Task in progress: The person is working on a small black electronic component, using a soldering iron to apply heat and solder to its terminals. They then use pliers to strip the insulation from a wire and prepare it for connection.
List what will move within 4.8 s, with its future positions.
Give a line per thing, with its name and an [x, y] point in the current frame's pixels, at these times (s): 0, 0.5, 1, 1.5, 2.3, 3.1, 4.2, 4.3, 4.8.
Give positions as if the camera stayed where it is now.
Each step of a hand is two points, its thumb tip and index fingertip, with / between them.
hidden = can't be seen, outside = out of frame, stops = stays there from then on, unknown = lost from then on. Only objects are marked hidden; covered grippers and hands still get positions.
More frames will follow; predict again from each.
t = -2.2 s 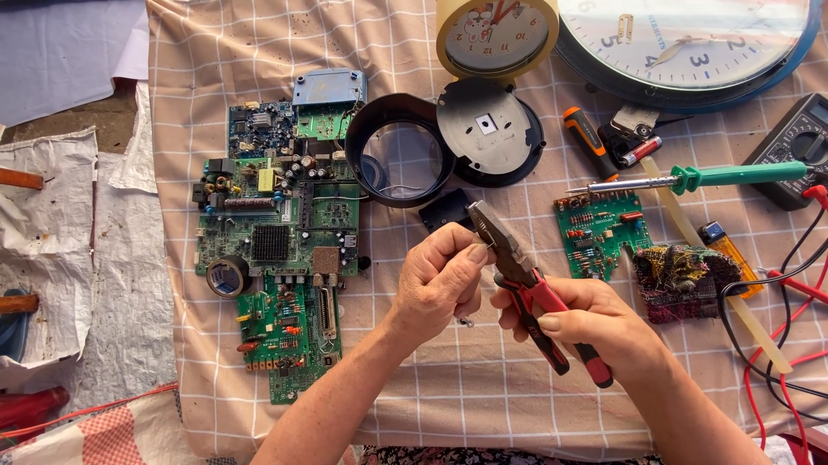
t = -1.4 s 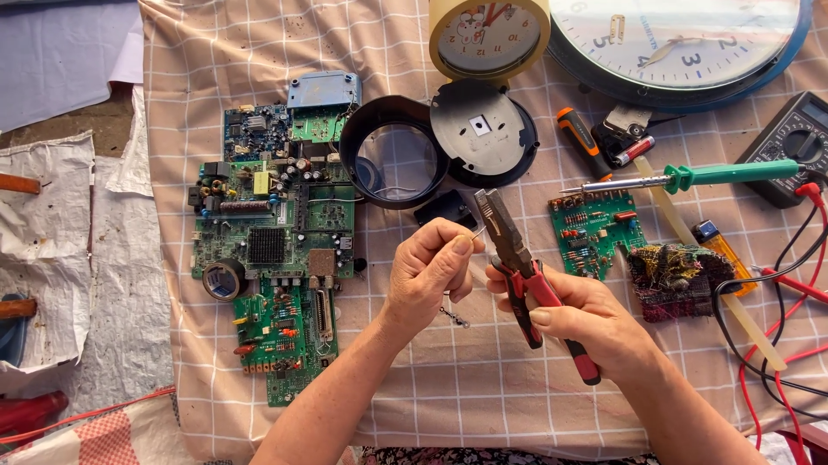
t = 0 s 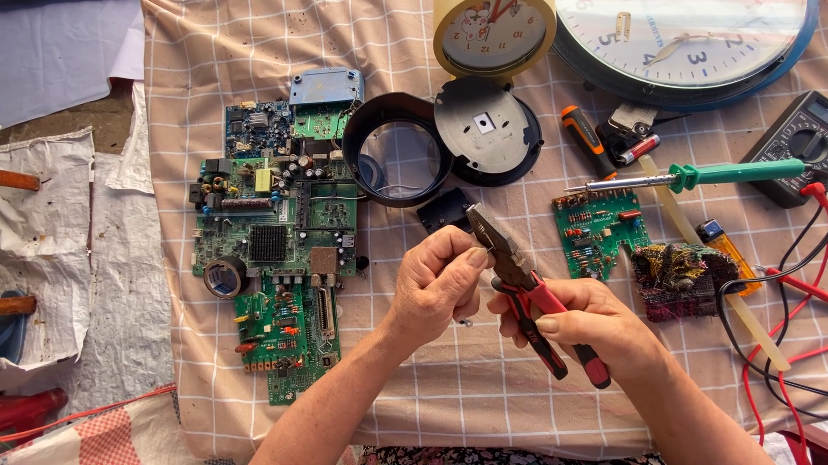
red and black pliers: [528, 289] [527, 291] [528, 289] [548, 269] [532, 288] stops
thin wire: [485, 252] [485, 254] [482, 252] [472, 235] [480, 248] [484, 252] [482, 259] stops
left hand: [479, 253]/[485, 266] [477, 255]/[485, 266] [474, 257]/[482, 268] [463, 241]/[476, 250] [476, 248]/[485, 255] [479, 252]/[485, 260] [474, 262]/[478, 270] [473, 263]/[477, 271] [479, 261]/[485, 274]
right hand: [538, 329]/[504, 322] [546, 325]/[519, 323] [552, 325]/[501, 311] [560, 311]/[514, 281] [542, 332]/[545, 337] [539, 329]/[519, 329] [550, 327]/[526, 338] [550, 326]/[532, 340] [542, 327]/[504, 308]

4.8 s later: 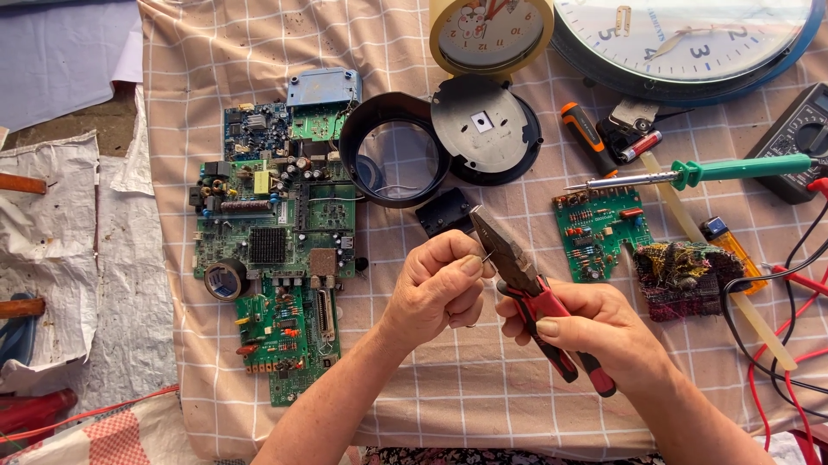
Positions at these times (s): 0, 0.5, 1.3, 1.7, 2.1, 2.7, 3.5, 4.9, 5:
red and black pliers: [533, 293] [632, 216] [539, 275] [536, 282] [535, 271] [538, 267] [558, 257] [519, 292] [519, 293]
thin wire: [483, 261] [470, 278] [452, 305] [448, 295] [457, 266] [471, 260] hidden [462, 238] [466, 239]
left hand: [476, 263]/[483, 276] [478, 292]/[492, 299] [477, 249]/[479, 215] [437, 219]/[455, 217] [434, 220]/[449, 211] [464, 232]/[457, 204] [527, 279]/[531, 265] [461, 238]/[463, 233] [466, 241]/[468, 238]
right hand: [540, 329]/[503, 309] [615, 253]/[587, 231] [557, 312]/[506, 281] [552, 318]/[537, 321] [540, 310]/[519, 297] [544, 303]/[538, 307] [560, 282]/[554, 296] [513, 330]/[507, 326] [512, 328]/[509, 327]

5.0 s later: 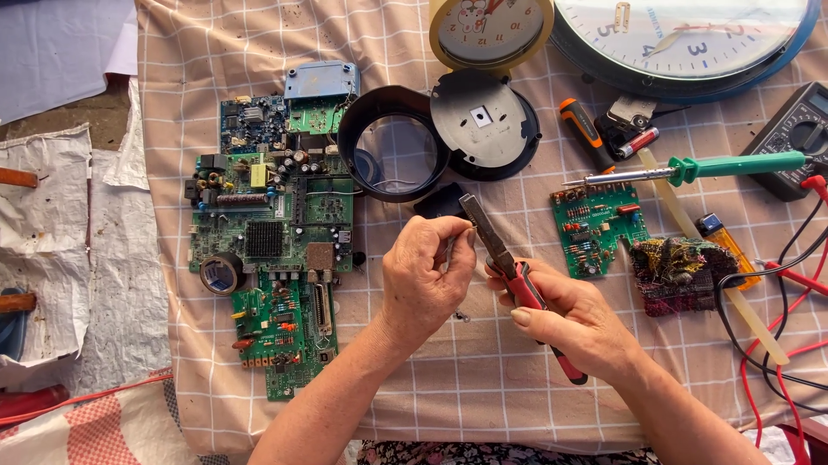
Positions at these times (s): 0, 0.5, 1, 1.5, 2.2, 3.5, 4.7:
thin wire: [466, 230] [471, 235] [477, 240] [480, 242] [480, 247] [483, 254] [479, 245]
left hand: [465, 232]/[468, 229] [469, 234]/[472, 237] [473, 240]/[487, 261] [467, 242]/[484, 258] [474, 253]/[482, 266] [480, 254]/[493, 270] [461, 246]/[481, 243]
right hand: [511, 318]/[507, 317] [511, 319]/[499, 323] [525, 318]/[499, 316] [531, 315]/[499, 292] [531, 320]/[493, 291] [531, 330]/[518, 329] [532, 323]/[534, 325]

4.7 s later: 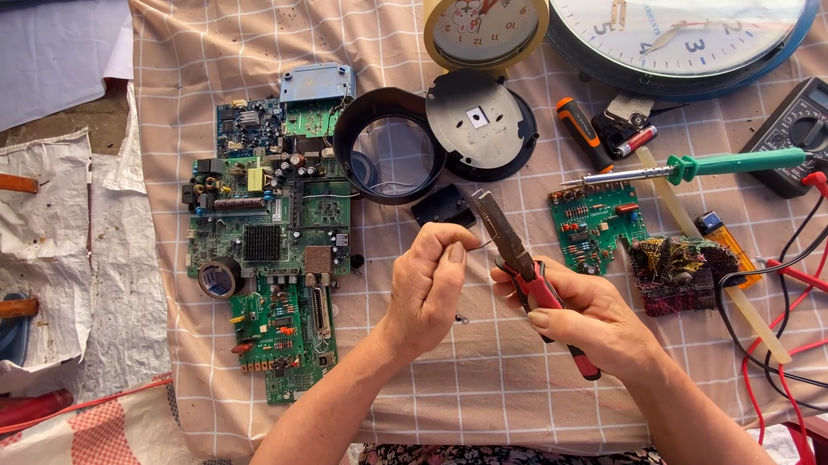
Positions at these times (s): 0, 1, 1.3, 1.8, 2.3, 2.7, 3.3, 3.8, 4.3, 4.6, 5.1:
left hand: [457, 248]/[478, 245] [474, 247]/[477, 250] [479, 256]/[480, 262] [473, 260]/[472, 268] [476, 259]/[482, 263] [478, 255]/[480, 263] [472, 258]/[470, 269] [471, 260]/[471, 269] [469, 261]/[473, 268] [471, 259]/[472, 267] [479, 261]/[479, 266]
right hand: [530, 325]/[532, 327] [515, 326]/[505, 314] [524, 321]/[495, 295] [538, 323]/[494, 306] [531, 326]/[499, 316] [519, 322]/[500, 311] [546, 319]/[497, 308] [555, 319]/[494, 307] [557, 322]/[493, 310] [548, 322]/[494, 301] [526, 318]/[498, 308]

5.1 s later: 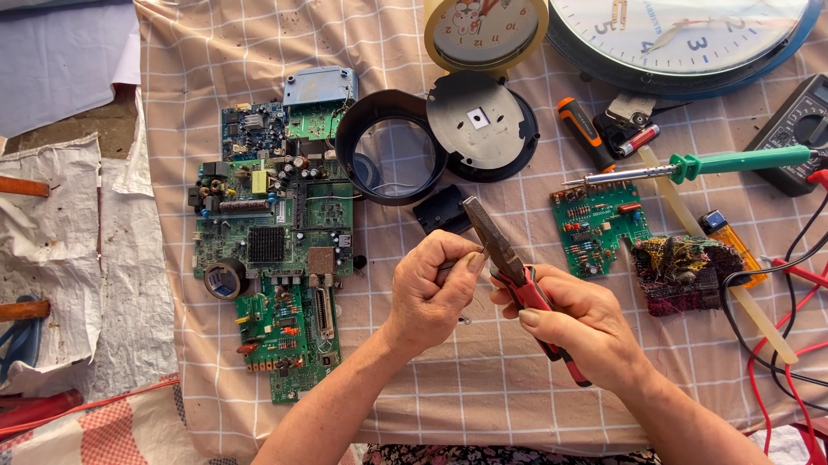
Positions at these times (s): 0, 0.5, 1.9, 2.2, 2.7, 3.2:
right hand: [526, 315]/[498, 306] [534, 312]/[497, 288] [525, 318]/[511, 324] [541, 316]/[491, 300] [556, 313]/[496, 291] [555, 317]/[503, 287]

